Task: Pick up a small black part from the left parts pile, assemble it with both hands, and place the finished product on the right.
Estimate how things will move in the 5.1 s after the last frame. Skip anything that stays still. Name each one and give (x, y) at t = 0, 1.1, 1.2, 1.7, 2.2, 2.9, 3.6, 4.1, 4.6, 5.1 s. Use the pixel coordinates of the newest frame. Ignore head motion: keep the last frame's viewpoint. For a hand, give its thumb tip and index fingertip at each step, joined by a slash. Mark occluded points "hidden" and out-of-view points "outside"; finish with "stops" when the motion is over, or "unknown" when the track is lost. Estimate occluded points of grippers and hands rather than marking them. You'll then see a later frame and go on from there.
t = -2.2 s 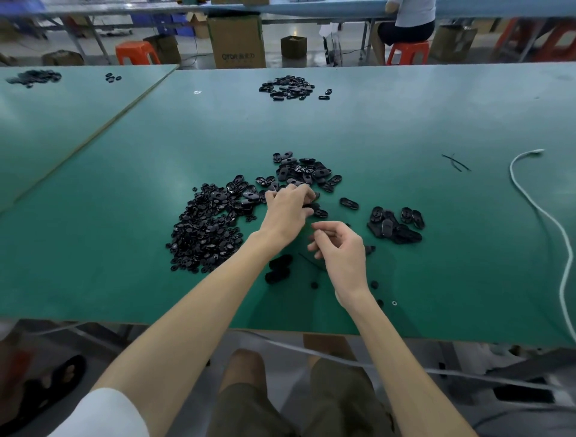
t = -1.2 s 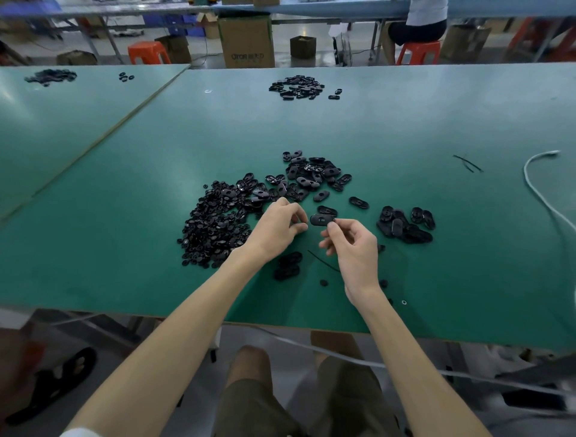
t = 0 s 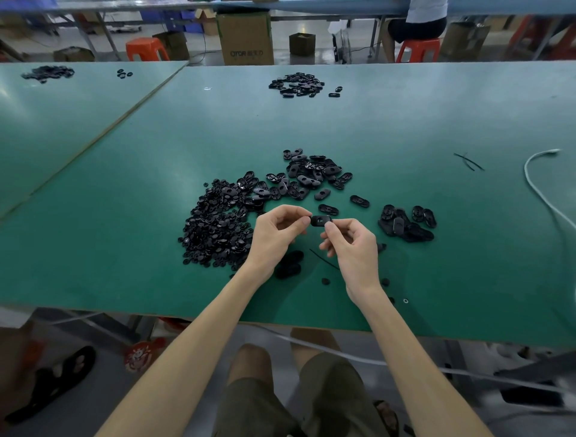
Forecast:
left hand: (309, 220)/(309, 216) (316, 231)/(315, 228) (316, 230)/(314, 228) (318, 228)/(318, 223) stops

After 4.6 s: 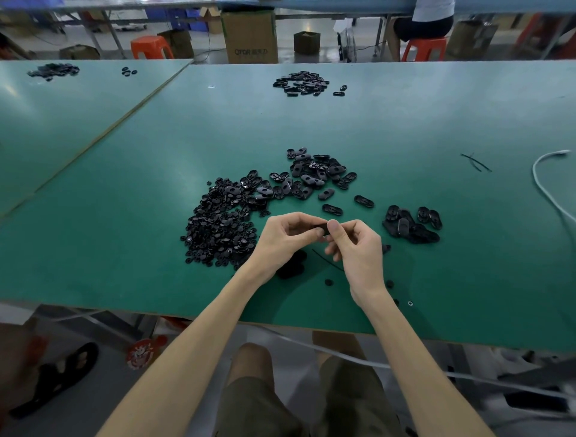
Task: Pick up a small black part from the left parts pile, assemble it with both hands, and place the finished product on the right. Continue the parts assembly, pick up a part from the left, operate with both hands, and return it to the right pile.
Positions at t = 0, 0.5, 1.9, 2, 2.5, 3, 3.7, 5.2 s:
black oval plastic shell: (333, 210) (333, 210) (329, 219) (321, 222) (322, 227) (322, 228) (320, 233) (320, 236)
tiny black round button: hidden hidden hidden hidden hidden (278, 218) (315, 219) hidden
left hand: (323, 233)/(326, 224) (322, 232)/(325, 225) (327, 227)/(329, 224) (321, 231)/(323, 225) (262, 234)/(261, 230) (273, 218)/(271, 217) (313, 223)/(312, 220) (318, 234)/(318, 233)
right hand: (330, 221)/(331, 235) (333, 219)/(331, 234) (330, 221)/(334, 219) (326, 224)/(328, 226) (331, 223)/(331, 227) (330, 224)/(332, 228) (330, 226)/(331, 223) (323, 229)/(331, 229)

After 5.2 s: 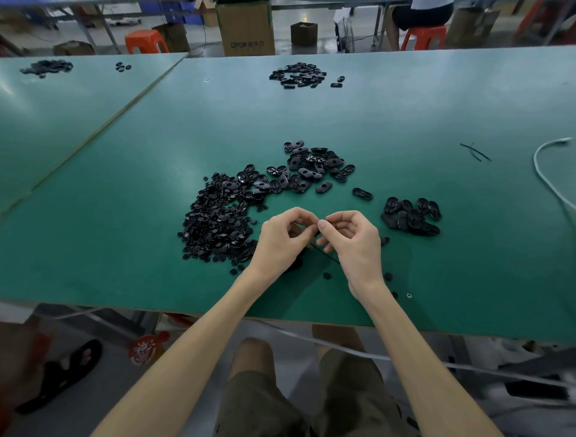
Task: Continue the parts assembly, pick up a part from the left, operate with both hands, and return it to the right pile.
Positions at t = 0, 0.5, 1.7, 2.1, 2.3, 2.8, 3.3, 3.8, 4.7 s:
black oval plastic shell: (318, 231) (316, 234) (316, 221) stops
left hand: (316, 228)/(316, 227) (314, 230)/(314, 229) (306, 221)/(311, 214) (303, 215)/(311, 214) (304, 215)/(311, 215) (309, 223)/(312, 215) (299, 216)/(310, 213) (301, 214)/(311, 212) (308, 220)/(312, 215)

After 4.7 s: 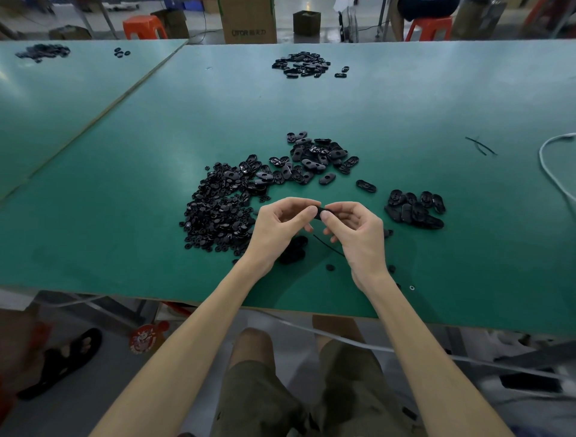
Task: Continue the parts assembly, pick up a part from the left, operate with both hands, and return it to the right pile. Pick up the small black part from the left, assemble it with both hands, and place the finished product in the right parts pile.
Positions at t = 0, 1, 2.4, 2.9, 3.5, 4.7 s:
black oval plastic shell: (320, 213) (311, 219) (369, 186) hidden hidden hidden
left hand: (312, 211)/(316, 206) (312, 224)/(313, 218) (363, 189)/(368, 181) (332, 175)/(350, 164) (349, 193)/(361, 189) (350, 184)/(350, 185)
right hand: (323, 215)/(328, 211) (320, 220)/(320, 214) (335, 213)/(329, 215) stops

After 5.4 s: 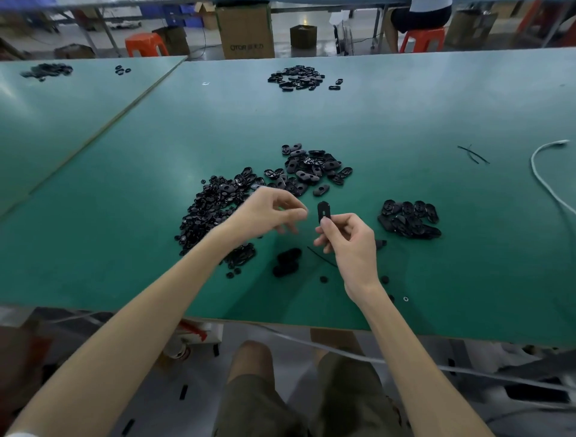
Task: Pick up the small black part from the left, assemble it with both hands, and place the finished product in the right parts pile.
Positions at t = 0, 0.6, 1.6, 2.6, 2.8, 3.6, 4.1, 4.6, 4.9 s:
black oval plastic shell: (324, 213) (322, 214) (320, 217) (313, 224) (311, 220) (301, 221) (310, 224) stops
left hand: (301, 214)/(302, 214) (250, 218)/(250, 218) (306, 220)/(304, 218) (309, 225)/(298, 218) (309, 223)/(306, 217) (301, 218)/(304, 207) (307, 223)/(310, 212) stops
right hand: (325, 222)/(325, 225) (324, 222)/(322, 221) (325, 222)/(322, 216) (317, 229)/(313, 224) (318, 228)/(312, 222) (301, 236)/(302, 241) (319, 225)/(319, 222) stops

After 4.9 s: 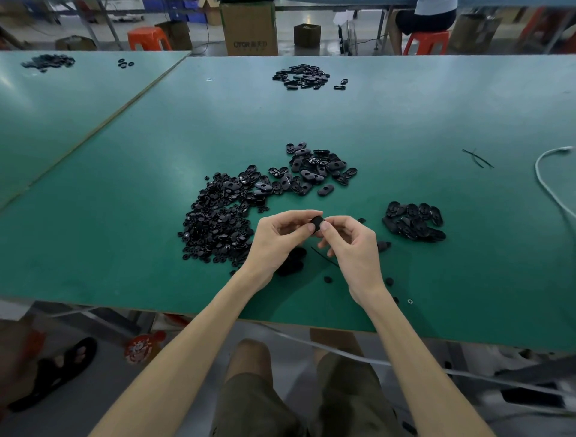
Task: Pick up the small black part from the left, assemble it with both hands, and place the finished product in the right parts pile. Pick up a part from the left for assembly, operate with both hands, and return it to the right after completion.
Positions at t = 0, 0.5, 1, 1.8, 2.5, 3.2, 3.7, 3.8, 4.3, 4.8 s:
black oval plastic shell: (317, 223) (313, 226) (310, 226) (324, 204) (422, 223) stops
black oval plastic shell: hidden hidden hidden hidden hidden (296, 196) (301, 215) (317, 218) (321, 227) (320, 228)
left hand: (313, 226)/(317, 214) (306, 231)/(318, 219) (304, 231)/(317, 220) (320, 209)/(326, 196) (350, 191)/(365, 181) (297, 198)/(293, 187) (309, 210)/(305, 205) (314, 215)/(314, 209) (259, 215)/(266, 209) (251, 213)/(255, 212)
right hand: (324, 225)/(321, 225) (320, 231)/(318, 231) (318, 230)/(317, 231) (328, 223)/(325, 219) (330, 232)/(325, 238) (327, 229)/(323, 224) (331, 225)/(327, 220) (332, 221)/(331, 217) (331, 225)/(331, 224) (330, 225)/(329, 224)

